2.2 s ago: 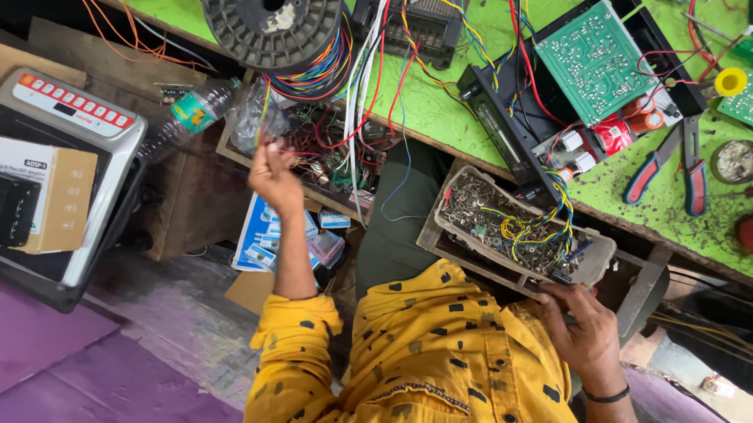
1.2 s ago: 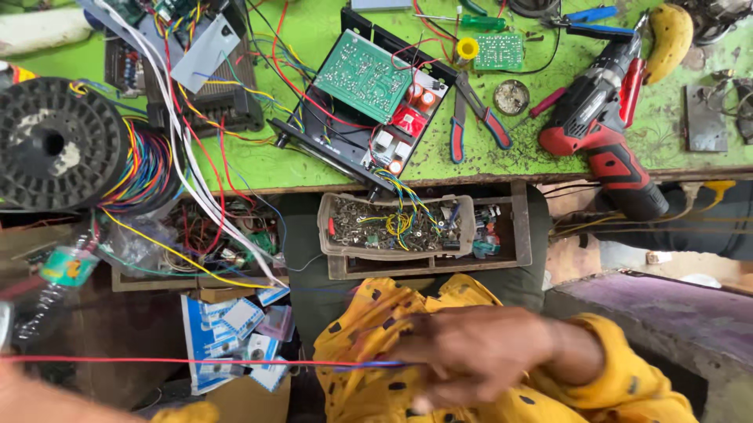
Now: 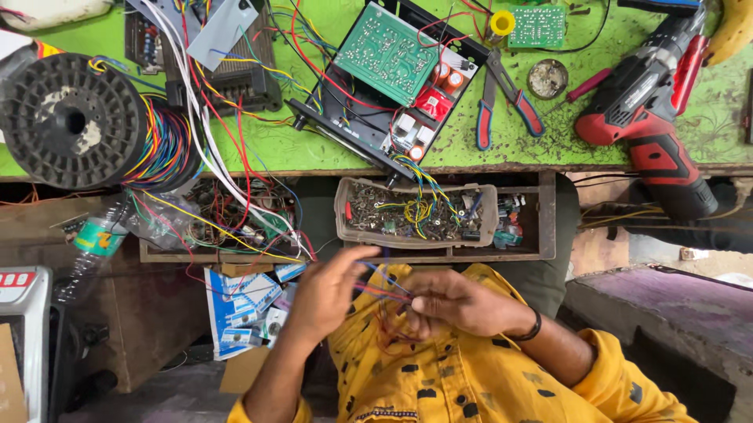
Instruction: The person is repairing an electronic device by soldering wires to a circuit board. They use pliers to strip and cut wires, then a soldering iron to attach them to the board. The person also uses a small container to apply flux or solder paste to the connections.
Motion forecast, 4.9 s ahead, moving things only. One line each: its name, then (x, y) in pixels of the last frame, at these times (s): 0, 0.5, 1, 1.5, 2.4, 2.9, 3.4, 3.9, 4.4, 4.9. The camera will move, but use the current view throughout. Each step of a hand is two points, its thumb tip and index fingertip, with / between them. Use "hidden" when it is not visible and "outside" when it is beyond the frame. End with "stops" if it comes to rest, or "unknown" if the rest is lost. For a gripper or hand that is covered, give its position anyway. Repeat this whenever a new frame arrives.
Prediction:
round metal flux tin: (547, 79) (547, 79) (535, 87) (566, 63) (463, 91) (467, 88) (496, 66) (484, 75) (486, 75) (488, 83)
bunch of thin red and blue wires: (386, 296) (393, 283) stops
left hand: (366, 265)/(373, 258) (329, 239)/(315, 213) (445, 62)/(426, 62) (448, 70)/(451, 65) (448, 70)/(444, 74) (451, 72)/(448, 72) (451, 72)/(449, 89) (460, 72)/(443, 99) (460, 74)/(445, 98) (454, 75)/(445, 82)
right hand: (416, 298)/(403, 308) (449, 283)/(441, 247) (516, 104)/(558, 92) (535, 88)/(564, 44) (450, 126)/(484, 69) (455, 125)/(488, 66) (488, 102)/(520, 43) (480, 113)/(500, 53) (484, 112)/(503, 53) (476, 119)/(511, 62)

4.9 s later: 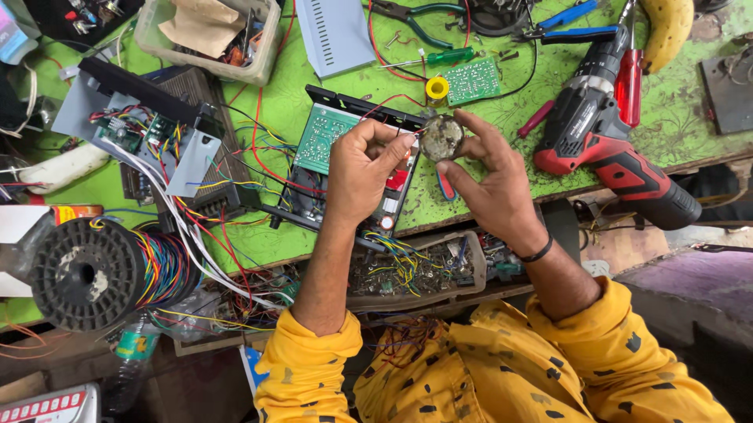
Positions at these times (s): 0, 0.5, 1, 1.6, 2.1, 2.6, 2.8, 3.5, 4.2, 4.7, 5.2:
round metal flux tin: (441, 139) (426, 146) (512, 105) (515, 113) stops
small yellow solder spool: (437, 88) (437, 88) (437, 88) (458, 140) (475, 181) stops
blue-handled soldering iron: hidden hidden hidden hidden hidden outside outside (714, 181) (604, 238) stops
left hand: (410, 138)/(405, 143) (406, 137)/(399, 147) (396, 126)/(392, 136) (372, 150)/(362, 156) (364, 151)/(355, 157) (362, 150)/(354, 154) (365, 154)/(363, 145) (362, 148)/(361, 144) (371, 147)/(369, 151) stops
right hand: (442, 170)/(459, 114) (427, 177)/(443, 128) (498, 124)/(527, 81) (500, 98)/(499, 80) (472, 197)/(488, 157) (497, 195)/(498, 171) (619, 217)/(617, 211) outside (660, 231)/(654, 233) stops

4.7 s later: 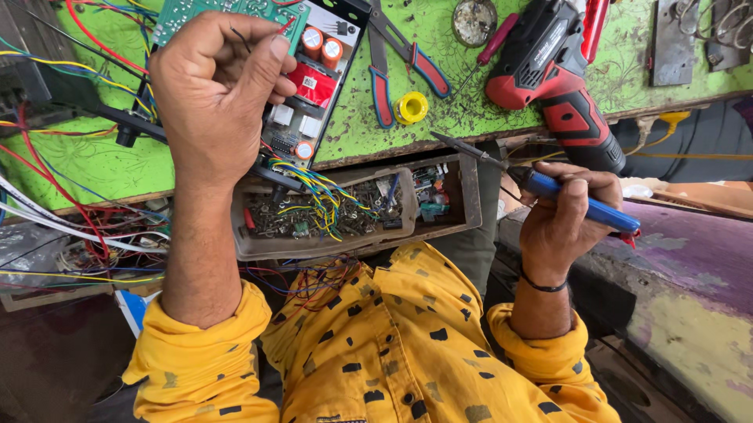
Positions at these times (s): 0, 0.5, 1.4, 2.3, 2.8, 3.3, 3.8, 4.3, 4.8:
blue-handled soldering iron: (544, 184) (544, 186) (543, 189) (543, 186) (541, 183) (515, 154) (490, 124) stops
short black wire: (241, 38) (243, 38) (243, 38) (243, 40) (242, 40) (306, 75) (358, 103) (367, 114) (366, 115)
left hand: (280, 38)/(276, 39) (281, 37)/(276, 38) (278, 41)/(277, 35) (277, 41)/(277, 39) (277, 41)/(276, 35) (333, 92)/(321, 84) (358, 110)/(343, 109) (368, 121)/(351, 127) (370, 120)/(352, 127)
right hand: (585, 181)/(575, 181) (583, 184)/(576, 183) (582, 186)/(574, 185) (585, 184)/(579, 184) (584, 180)/(578, 180) (537, 167)/(540, 148) (523, 114)/(506, 116) stops

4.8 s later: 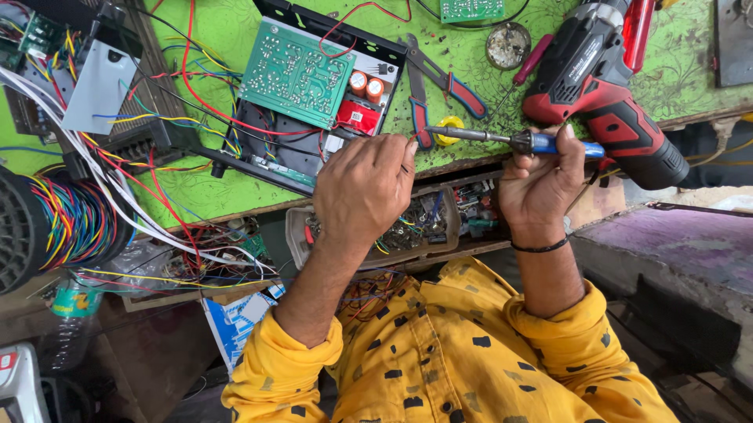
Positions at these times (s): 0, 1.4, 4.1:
left hand: (413, 145)/(397, 153) (414, 146)/(402, 143) (335, 103)/(336, 82)

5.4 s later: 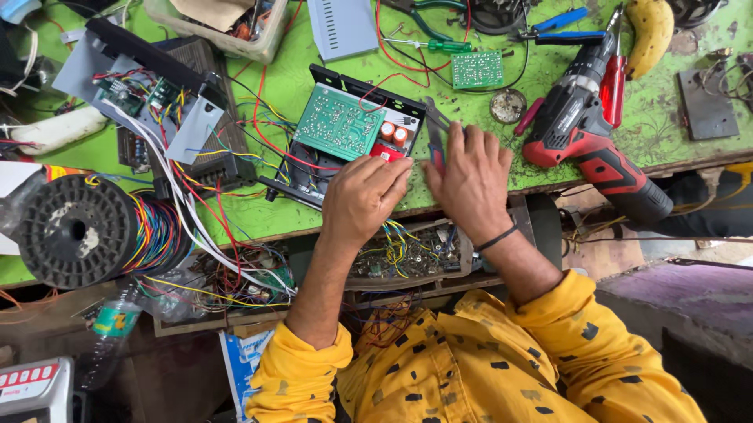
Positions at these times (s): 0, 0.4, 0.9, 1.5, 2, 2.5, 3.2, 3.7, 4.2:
round metal flux tin: (507, 105) (507, 105) (507, 105) (507, 105) (507, 105) (507, 105) (507, 105) (531, 80) (405, 131)
red and blue handled wire stripper pliers: (437, 132) (460, 107) (471, 213) (440, 223) (441, 226) (447, 224) (455, 175) stops
left hand: (409, 176)/(408, 162) (411, 177)/(401, 143) (413, 182)/(411, 169) (421, 196)/(419, 182) (416, 198)/(423, 183) (416, 191)/(415, 173) (391, 102)/(385, 91) (386, 119)/(378, 116) (384, 130)/(372, 129)
right hand: (426, 166)/(458, 117) (463, 130)/(480, 89) (456, 240)/(450, 205) (431, 253)/(416, 216) (423, 249)/(428, 238) (427, 239)/(440, 224) (483, 139)/(507, 116) (495, 105)/(533, 51) (390, 160)/(416, 99)

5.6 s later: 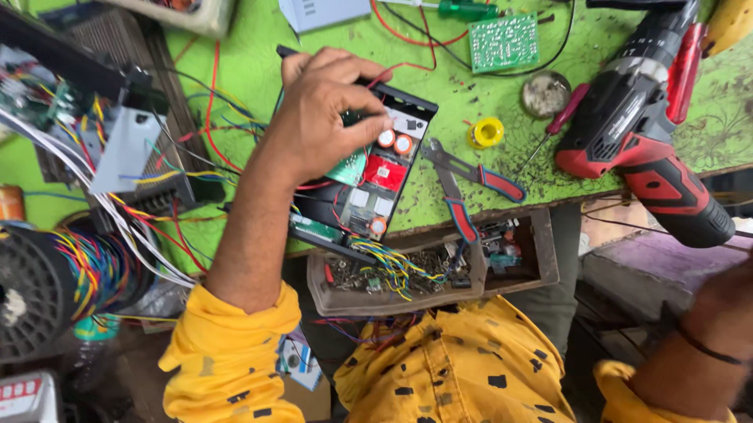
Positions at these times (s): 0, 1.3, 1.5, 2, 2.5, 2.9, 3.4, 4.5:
blue-handled soldering iron: hidden (618, 164) (573, 172) (559, 166) (548, 164) (553, 170) (566, 174) (588, 182)
open black device chassis with circuit boards: (344, 162) (333, 170) (329, 165) (326, 164) (326, 165) (326, 165) (326, 165) (324, 156)
left hand: (384, 131)/(378, 118) (391, 122)/(383, 117) (395, 125)/(386, 119) (399, 116)/(394, 110) (399, 117)/(394, 112) (399, 119)/(394, 111) (400, 120)/(394, 112) (397, 128)/(387, 108)

